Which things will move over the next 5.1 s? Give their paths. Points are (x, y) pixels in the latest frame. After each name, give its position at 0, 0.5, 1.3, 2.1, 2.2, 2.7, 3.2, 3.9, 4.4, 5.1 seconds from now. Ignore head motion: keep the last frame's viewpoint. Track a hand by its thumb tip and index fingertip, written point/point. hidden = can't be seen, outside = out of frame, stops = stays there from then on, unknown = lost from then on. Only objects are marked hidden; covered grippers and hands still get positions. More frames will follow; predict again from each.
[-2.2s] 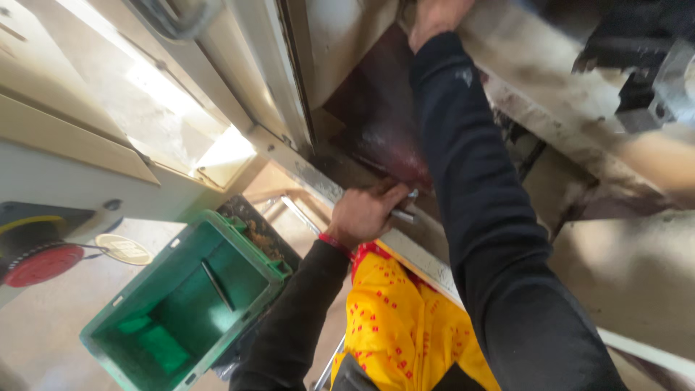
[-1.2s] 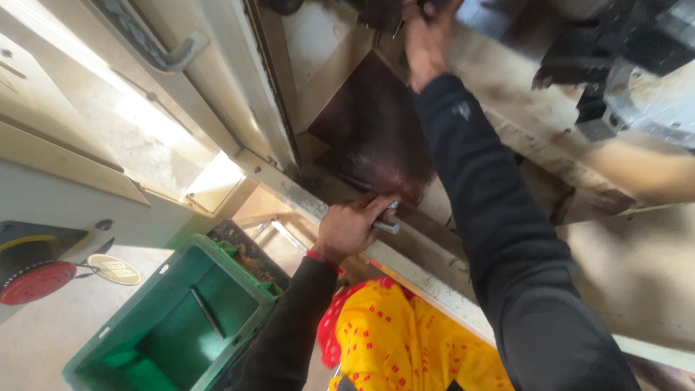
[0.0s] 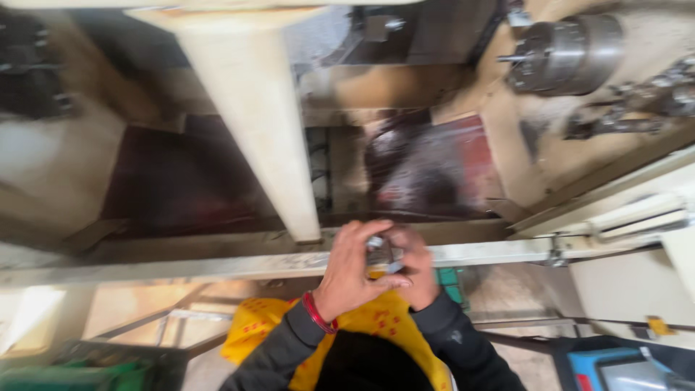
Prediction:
pair of machined steel rods: (377, 250) (472, 107) (380, 209) (385, 219) (384, 219) (375, 221) (382, 220) (383, 211) (388, 208) (391, 210)
single steel rod: (393, 258) (480, 210) (465, 203) (496, 30) (498, 35) hidden hidden (512, 26) stops
left hand: (388, 266)/(378, 228) (488, 73)/(491, 85) (386, 207)/(387, 206) (383, 224)/(385, 212) (383, 224)/(385, 210) (375, 225)/(378, 211) (379, 225)/(383, 212) (379, 221)/(381, 205) (384, 217)/(388, 201) (389, 217)/(389, 203)
right hand: (388, 252)/(385, 235) (461, 212)/(464, 201) (452, 208)/(463, 193) (487, 43)/(467, 24) (494, 49)/(480, 37) unknown

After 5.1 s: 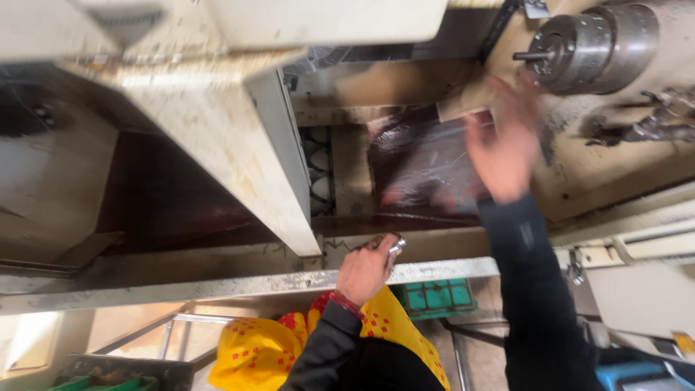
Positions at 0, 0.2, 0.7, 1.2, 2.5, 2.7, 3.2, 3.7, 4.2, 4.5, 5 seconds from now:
pair of machined steel rods: (395, 247) (399, 249) (387, 264) (84, 380) outside outside outside (156, 276) (233, 330) (268, 343) (258, 363)
white sliding machine door with long handle: hidden hidden hidden outside outside outside outside (68, 279) (189, 233) stops
white sliding machine door with curved chrome handle: (641, 234) (641, 234) (568, 260) (400, 257) (351, 277) (340, 271) (351, 294) (357, 316) (272, 357) stops
left hand: (393, 254)/(393, 239) (398, 257)/(398, 243) (390, 270)/(392, 252) (23, 377)/(45, 359) outside outside outside (178, 277)/(171, 263) (218, 298)/(227, 279) (241, 328)/(264, 309) (209, 363)/(248, 323)
right hand: (473, 124)/(494, 93) (684, 231)/outside (599, 270)/(628, 261) (418, 245)/(464, 240) (339, 264)/(353, 243) (327, 262)/(340, 245) (315, 270)/(330, 253) (322, 263)/(332, 251) (302, 316)/(314, 298) (275, 366)/(271, 362) (280, 378)/(275, 369)

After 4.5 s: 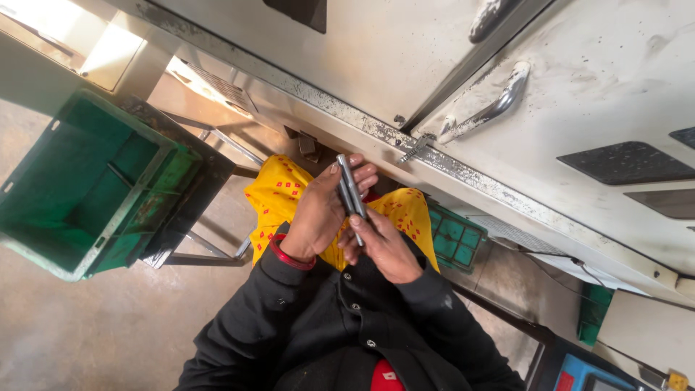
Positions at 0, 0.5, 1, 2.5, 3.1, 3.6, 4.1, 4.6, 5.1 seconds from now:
pair of machined steel rods: (352, 195) (361, 199) (358, 200) (363, 223) (357, 211) (336, 210) (353, 219) (349, 221) (342, 222)
left hand: (335, 169)/(358, 163) (335, 170)/(370, 155) (329, 167)/(366, 149) (360, 233)/(369, 211) (339, 209)/(323, 169) (300, 187)/(316, 179) (325, 198)/(342, 199) (323, 198)/(341, 199) (319, 196)/(335, 198)
right hand: (354, 218)/(343, 216) (373, 223)/(356, 220) (373, 226)/(353, 222) (351, 243)/(353, 238) (347, 227)/(341, 229) (344, 237)/(353, 201) (340, 241)/(353, 208) (347, 242)/(348, 208) (358, 244)/(341, 215)

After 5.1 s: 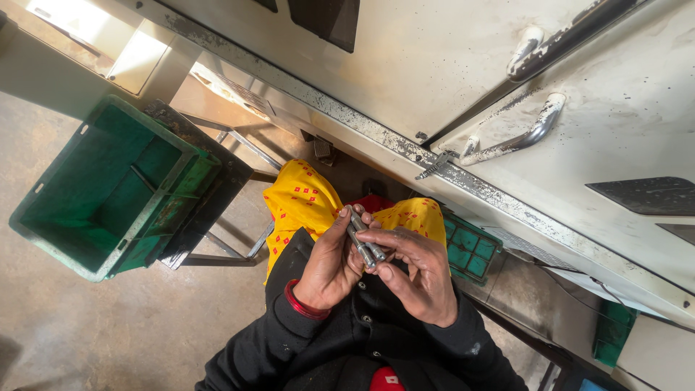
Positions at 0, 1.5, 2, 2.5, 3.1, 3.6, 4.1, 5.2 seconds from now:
pair of machined steel rods: (365, 238) (146, 155) (153, 154) (160, 158) hidden hidden hidden hidden
left hand: (341, 207)/(358, 211) (119, 155)/(124, 162) (145, 158)/(151, 157) (156, 165)/(149, 167) (163, 155)/(156, 137) (166, 146)/(168, 136) (246, 105)/(252, 93) (504, 265)/(507, 267)
right hand: (382, 265)/(367, 233) (534, 207)/(541, 204) (524, 208)/(535, 204) (524, 197)/(530, 201) (522, 206)/(527, 211) (533, 201)/(533, 208) (525, 206)/(536, 205) outside

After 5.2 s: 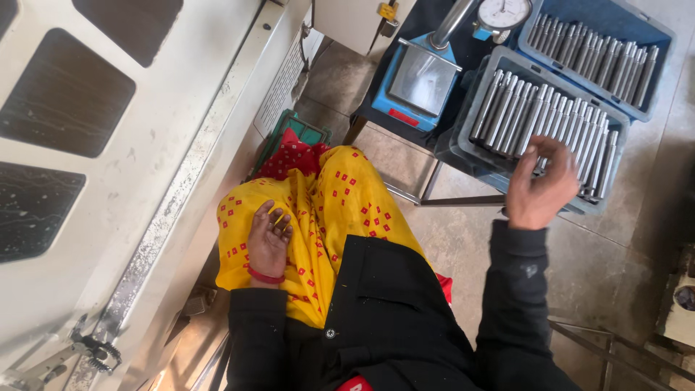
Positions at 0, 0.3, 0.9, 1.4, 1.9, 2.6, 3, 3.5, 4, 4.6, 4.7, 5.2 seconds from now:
pair of steel rods: (534, 122) (534, 122) (534, 122) (534, 122) (534, 122) (534, 122) (520, 113) (527, 107) (552, 81) (538, 96) stops
right hand: (534, 150)/(531, 145) (519, 146)/(528, 138) (507, 148)/(520, 134) (519, 145)/(524, 136) (454, 148)/(461, 137) (492, 149)/(497, 127) (499, 143)/(499, 132) (530, 134)/(527, 113) (570, 91)/(567, 72) (575, 87)/(574, 71) (575, 84)/(575, 69) (544, 83)/(568, 61)

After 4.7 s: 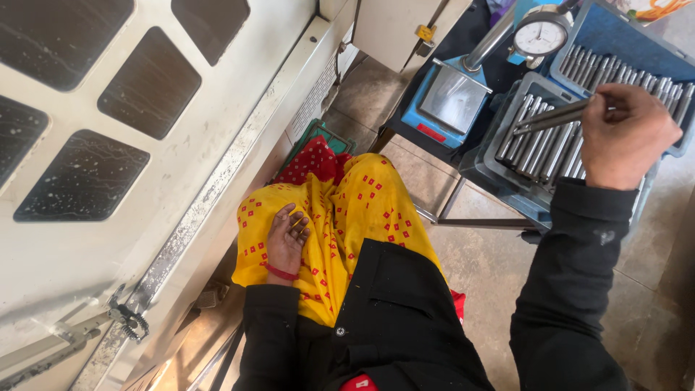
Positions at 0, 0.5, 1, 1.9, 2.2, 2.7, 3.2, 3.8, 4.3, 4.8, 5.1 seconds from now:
pair of steel rods: (561, 116) (561, 116) (546, 129) (521, 152) (521, 149) (517, 155) (319, 224) (308, 238) (311, 227) stops
left hand: (286, 219)/(292, 208) (286, 219)/(292, 209) (283, 219)/(290, 209) (283, 220)/(290, 211) (284, 220)/(292, 211) (285, 219)/(291, 209) (315, 241)/(302, 211) (302, 245)/(301, 215) (309, 235)/(299, 212) (316, 235)/(300, 212) (296, 233)/(299, 214)
right hand: (602, 110)/(602, 96) (570, 107)/(595, 88) (551, 108)/(558, 108) (535, 129)/(541, 127) (524, 128)/(536, 120) (534, 140)/(530, 139) (349, 190)/(336, 198) (332, 209)/(319, 217) (333, 206)/(320, 208) stops

